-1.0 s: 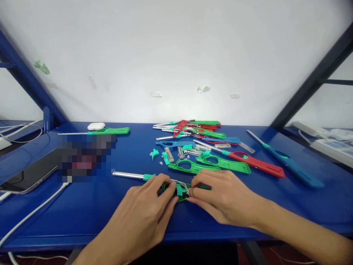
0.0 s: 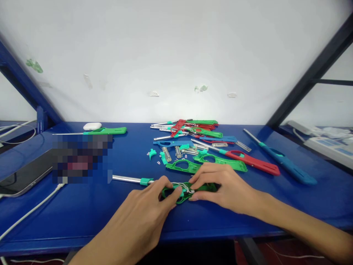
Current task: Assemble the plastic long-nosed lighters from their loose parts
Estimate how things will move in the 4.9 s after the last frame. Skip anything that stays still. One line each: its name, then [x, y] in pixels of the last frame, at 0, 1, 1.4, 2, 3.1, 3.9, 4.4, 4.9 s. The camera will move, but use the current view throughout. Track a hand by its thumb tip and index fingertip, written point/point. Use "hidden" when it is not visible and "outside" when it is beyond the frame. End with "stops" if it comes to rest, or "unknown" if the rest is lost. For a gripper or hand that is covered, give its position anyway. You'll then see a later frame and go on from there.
metal nozzle tube with teal collar: [132, 180] [133, 179] [133, 182] [132, 185] [128, 187] stops
left hand: [155, 203]/[184, 191] [151, 183]/[159, 176] [147, 182]/[155, 182] [146, 184]/[153, 194] [149, 187]/[156, 191] [148, 186]/[156, 190] [152, 183]/[156, 189] [149, 183]/[163, 183]
right hand: [190, 199]/[192, 194] [190, 199]/[189, 187] stops

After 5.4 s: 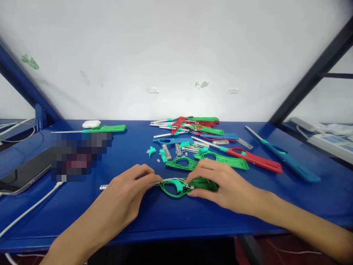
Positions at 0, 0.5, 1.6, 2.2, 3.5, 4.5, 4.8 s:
left hand: [147, 182]/[163, 182] [142, 184]/[164, 182] [142, 185]/[163, 186] [141, 184]/[165, 186] [147, 187]/[170, 188] [155, 188]/[166, 190] [160, 184]/[167, 187]
right hand: [189, 193]/[187, 185] [189, 194]/[187, 185] [189, 193]/[187, 184] [192, 190]/[171, 190] [188, 203]/[182, 197] [191, 200]/[180, 184] [192, 199]/[183, 187]

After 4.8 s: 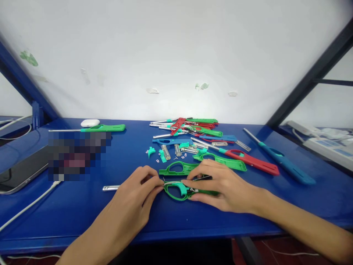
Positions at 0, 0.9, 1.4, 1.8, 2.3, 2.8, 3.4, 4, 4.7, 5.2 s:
metal nozzle tube with teal collar: [128, 187] [127, 188] [119, 189] [121, 182] stops
clear plastic gas tank: [178, 150] [178, 150] [178, 150] [178, 150] [179, 149] [180, 147] [180, 157] [183, 159] [184, 158] [183, 162]
left hand: [159, 184]/[166, 187] [153, 184]/[173, 186] [144, 186]/[168, 183] [143, 184]/[163, 182] [151, 160]/[155, 164] [162, 167]/[162, 155] [160, 162]/[164, 169] [169, 157]/[175, 159] [165, 154]/[168, 159] [157, 157]/[161, 177]
right hand: [191, 200]/[183, 188] [191, 197]/[184, 188] [194, 176]/[186, 174] [188, 152]/[185, 152] [173, 151]/[171, 142] [185, 151]/[198, 156] [182, 162]/[182, 161] [184, 165]/[182, 163] [184, 162]/[182, 160] [186, 168]/[183, 173]

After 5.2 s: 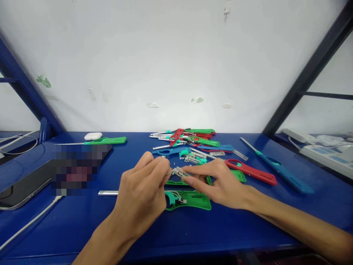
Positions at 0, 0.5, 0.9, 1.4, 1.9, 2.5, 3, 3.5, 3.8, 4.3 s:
green lighter body with teal trigger: [180, 199] [180, 199] [180, 199] [180, 199] [180, 199] [180, 199] [180, 199] [180, 199] [183, 199] [189, 201]
clear plastic gas tank: [181, 174] [183, 176] [185, 180] [193, 186] [195, 182] [186, 171] [195, 172] [207, 190] [203, 193] [203, 193]
left hand: [156, 170]/[160, 189] [159, 171]/[162, 193] [164, 169]/[163, 194] [168, 168]/[170, 190] [166, 169]/[168, 185] [174, 171]/[172, 189] [171, 174]/[178, 175] [177, 184]/[182, 190] [172, 185]/[176, 195] [191, 201]/[188, 192]
right hand: [183, 180]/[182, 185] [183, 182]/[189, 195] [180, 187]/[192, 196] [189, 178]/[196, 203] [190, 173]/[200, 196] [187, 169]/[197, 190] [194, 169]/[210, 187] [200, 189]/[223, 191] [198, 194]/[219, 200] [199, 194]/[218, 203]

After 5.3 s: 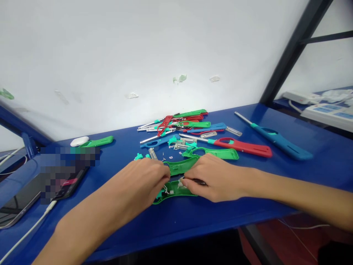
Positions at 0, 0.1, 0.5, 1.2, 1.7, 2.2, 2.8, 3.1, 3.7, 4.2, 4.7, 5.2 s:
green lighter body with teal trigger: [170, 191] [169, 190] [168, 193] [165, 200] [164, 201] [164, 201] [164, 203] stops
clear plastic gas tank: [188, 183] [187, 182] [184, 182] [176, 185] [176, 185] [176, 186] [178, 186] [179, 187] [181, 188] [181, 188] [179, 186] [184, 186]
left hand: [169, 183]/[169, 174] [165, 176]/[165, 180] [161, 180]/[168, 177] [159, 186]/[165, 190] [159, 188]/[165, 191] [160, 189]/[165, 193] [159, 188]/[165, 191] [161, 190]/[166, 193] [161, 192]/[167, 195] [161, 192]/[167, 196] [160, 191]/[167, 194] [156, 192]/[164, 189]
right hand: [184, 184]/[203, 190] [184, 184]/[203, 191] [179, 182]/[201, 187] [170, 187]/[192, 189] [170, 187]/[192, 190] [170, 187]/[191, 191] [171, 188]/[190, 192] [172, 191]/[188, 193] [172, 193]/[189, 195] [172, 193]/[188, 194] [169, 189]/[177, 186] [177, 195]/[179, 188]

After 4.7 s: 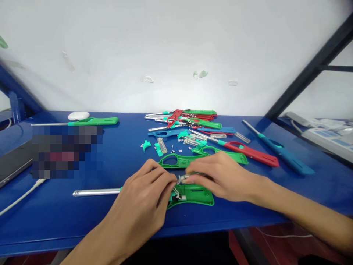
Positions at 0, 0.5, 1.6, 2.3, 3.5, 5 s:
green lighter cover half: [185, 161] [185, 161] [185, 161] [185, 161] [181, 154] [180, 192]
clear plastic gas tank: [192, 179] [198, 179] [195, 191] [196, 191] [196, 190] hidden
left hand: [174, 180]/[180, 185] [171, 180]/[180, 178] [169, 205]/[176, 186] [166, 201]/[181, 187] [149, 201]/[184, 190] [138, 193]/[154, 181]
right hand: [184, 179]/[187, 179] [191, 187]/[191, 180] [195, 195]/[191, 185] [197, 196]/[189, 184] [197, 160]/[191, 159] [190, 203]/[182, 187]

